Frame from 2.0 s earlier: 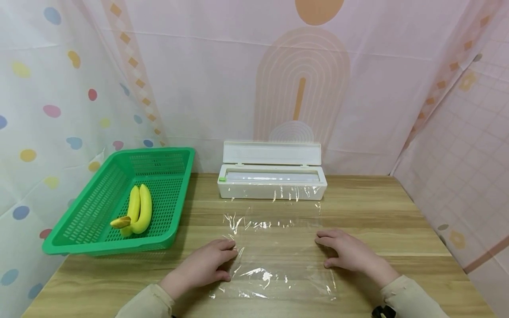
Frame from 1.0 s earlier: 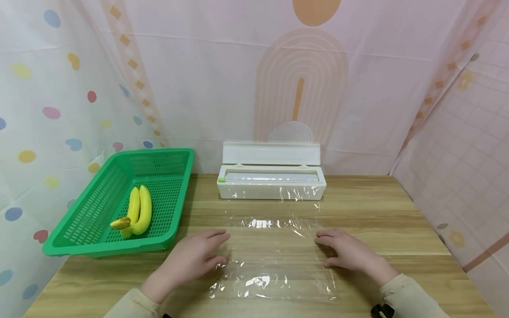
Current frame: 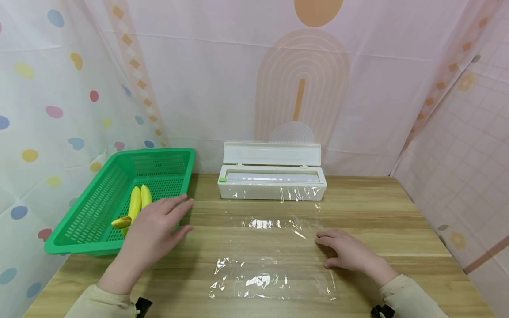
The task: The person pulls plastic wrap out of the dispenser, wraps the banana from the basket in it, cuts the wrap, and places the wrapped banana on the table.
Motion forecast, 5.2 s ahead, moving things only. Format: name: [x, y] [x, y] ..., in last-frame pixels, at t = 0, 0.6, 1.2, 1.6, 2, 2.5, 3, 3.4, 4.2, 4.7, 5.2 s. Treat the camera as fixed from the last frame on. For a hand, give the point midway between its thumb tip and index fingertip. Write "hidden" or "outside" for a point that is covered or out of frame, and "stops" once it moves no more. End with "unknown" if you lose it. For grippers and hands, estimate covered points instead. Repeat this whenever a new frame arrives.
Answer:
bunch of yellow bananas: [140, 205] [140, 205] [140, 205] [140, 205] [140, 205] [142, 210] [145, 211] [149, 208] [144, 192] [145, 183] [152, 177]
left hand: [185, 212] [143, 196] [132, 209] [129, 215] [130, 219] [129, 220] [124, 222] [123, 220] [115, 210] [116, 203] [119, 198]

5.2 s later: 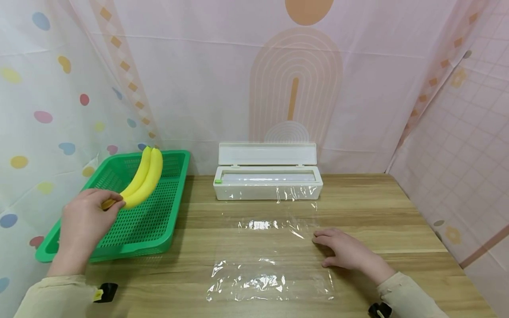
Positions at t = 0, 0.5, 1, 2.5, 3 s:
bunch of yellow bananas: [145, 180] [164, 180] [188, 186] [254, 214] [268, 222]
left hand: [112, 203] [131, 201] [152, 205] [218, 222] [232, 226]

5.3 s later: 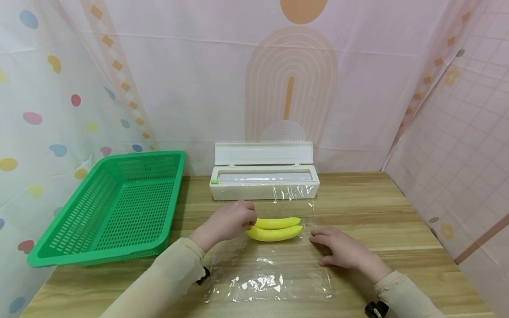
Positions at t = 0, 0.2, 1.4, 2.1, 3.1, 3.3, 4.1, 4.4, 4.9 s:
left hand: [239, 225] [239, 225] [237, 223] [238, 219] [221, 215] [215, 219] [198, 241] [195, 251] [195, 272]
right hand: [302, 249] [302, 249] [302, 249] [302, 249] [303, 249] [305, 250] [314, 252] [315, 256] [319, 265]

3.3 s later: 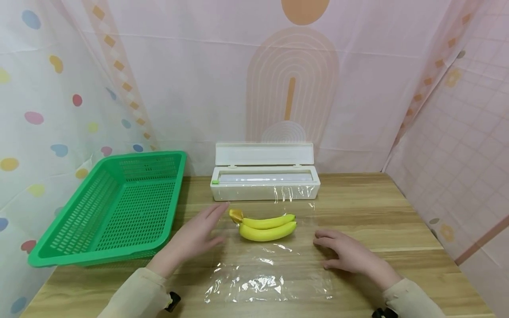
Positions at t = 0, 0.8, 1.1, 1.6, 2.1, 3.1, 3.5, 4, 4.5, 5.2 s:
left hand: [216, 219] [199, 241] [196, 251] [196, 272] [196, 293] [197, 303] [198, 301] [202, 294] [198, 285] [197, 269]
right hand: [306, 251] [314, 252] [316, 257] [319, 266] [318, 287] [319, 298] [319, 296] [318, 293] [317, 282] [314, 267]

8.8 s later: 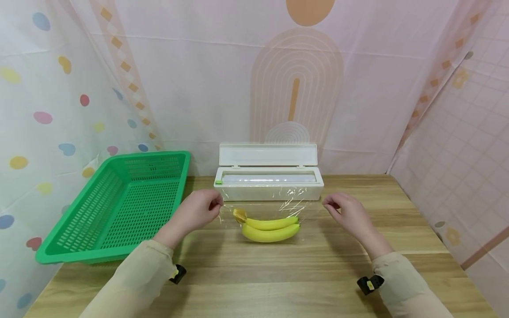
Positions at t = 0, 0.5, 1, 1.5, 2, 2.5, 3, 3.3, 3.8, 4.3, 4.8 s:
left hand: [209, 206] [210, 204] [210, 206] [211, 209] [212, 213] [212, 213] [213, 212] [212, 213] [208, 212] [215, 203] [233, 216]
right hand: [312, 205] [309, 205] [308, 208] [306, 212] [305, 217] [305, 217] [302, 217] [299, 220] [301, 215] [299, 214] [286, 226]

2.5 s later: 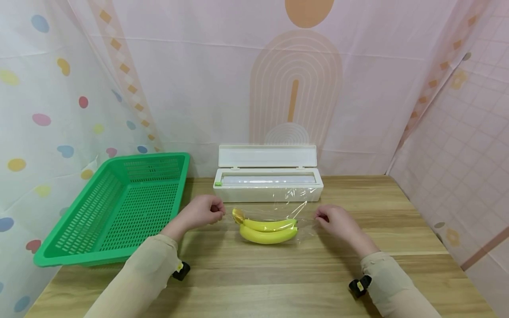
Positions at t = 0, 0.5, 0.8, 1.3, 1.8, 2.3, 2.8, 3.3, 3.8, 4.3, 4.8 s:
left hand: [212, 214] [212, 213] [211, 214] [207, 213] [215, 205] [233, 217] [233, 221] [231, 218] [232, 217] [231, 215] [231, 208]
right hand: [304, 218] [302, 219] [298, 221] [301, 216] [298, 216] [286, 227] [283, 230] [283, 228] [283, 226] [281, 225] [280, 217]

